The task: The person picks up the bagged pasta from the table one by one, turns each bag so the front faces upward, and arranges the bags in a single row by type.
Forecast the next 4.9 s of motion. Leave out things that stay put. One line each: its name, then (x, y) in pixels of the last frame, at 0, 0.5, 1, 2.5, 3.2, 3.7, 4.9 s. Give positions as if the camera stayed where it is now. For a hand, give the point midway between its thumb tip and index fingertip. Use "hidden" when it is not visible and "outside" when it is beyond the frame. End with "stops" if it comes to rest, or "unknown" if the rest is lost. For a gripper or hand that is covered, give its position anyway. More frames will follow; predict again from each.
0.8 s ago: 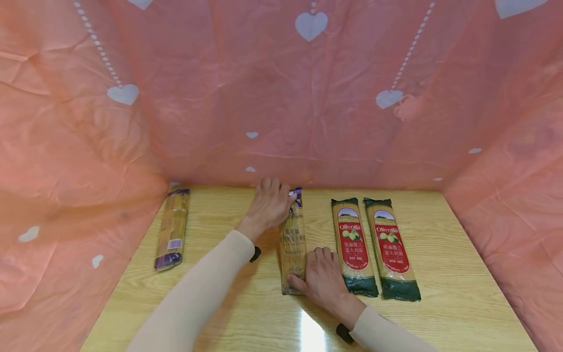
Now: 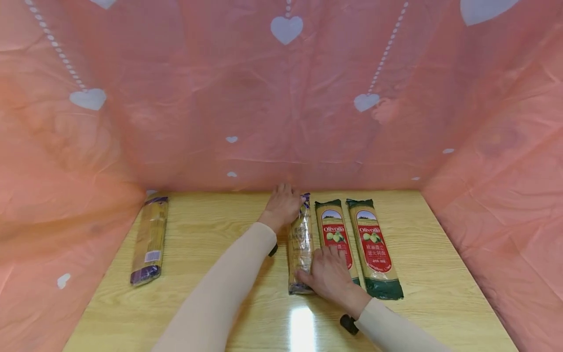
La Sicilia spaghetti bag with blue label: (150, 239) (150, 239) (150, 239) (150, 239) (150, 239) (151, 237) (167, 240)
left hand: (298, 195) (300, 210) (297, 224) (296, 233) (215, 221) (157, 224) (174, 236)
right hand: (304, 272) (306, 263) (301, 249) stops

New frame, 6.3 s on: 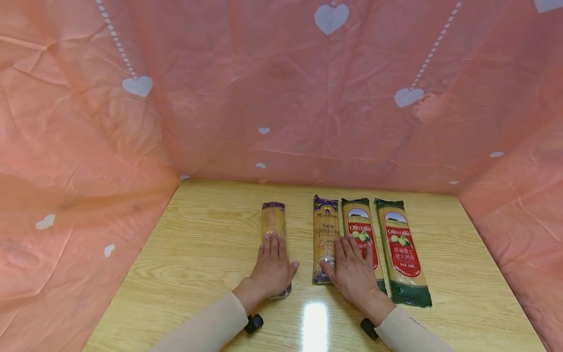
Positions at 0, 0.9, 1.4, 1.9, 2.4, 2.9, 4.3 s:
La Sicilia spaghetti bag with blue label: (275, 247) (282, 255) (281, 255) (281, 254) (281, 254) (280, 253) (288, 240)
left hand: (286, 250) (283, 249) (280, 221) (286, 209) (287, 208) (285, 202) (293, 187)
right hand: (326, 249) (321, 260) (291, 287) (285, 293) (285, 293) (285, 292) (287, 278)

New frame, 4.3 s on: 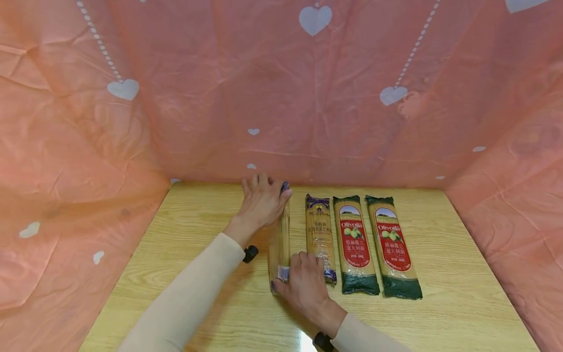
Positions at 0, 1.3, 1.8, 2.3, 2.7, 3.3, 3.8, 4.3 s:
La Sicilia spaghetti bag with blue label: (280, 240) (273, 241) (272, 244) (271, 247) (279, 234) (282, 234) stops
left hand: (284, 186) (270, 193) (267, 192) (268, 197) (276, 186) (283, 190) (283, 211) (283, 226)
right hand: (280, 277) (285, 277) (275, 279) (273, 280) (281, 263) (284, 257) (283, 258) (281, 261)

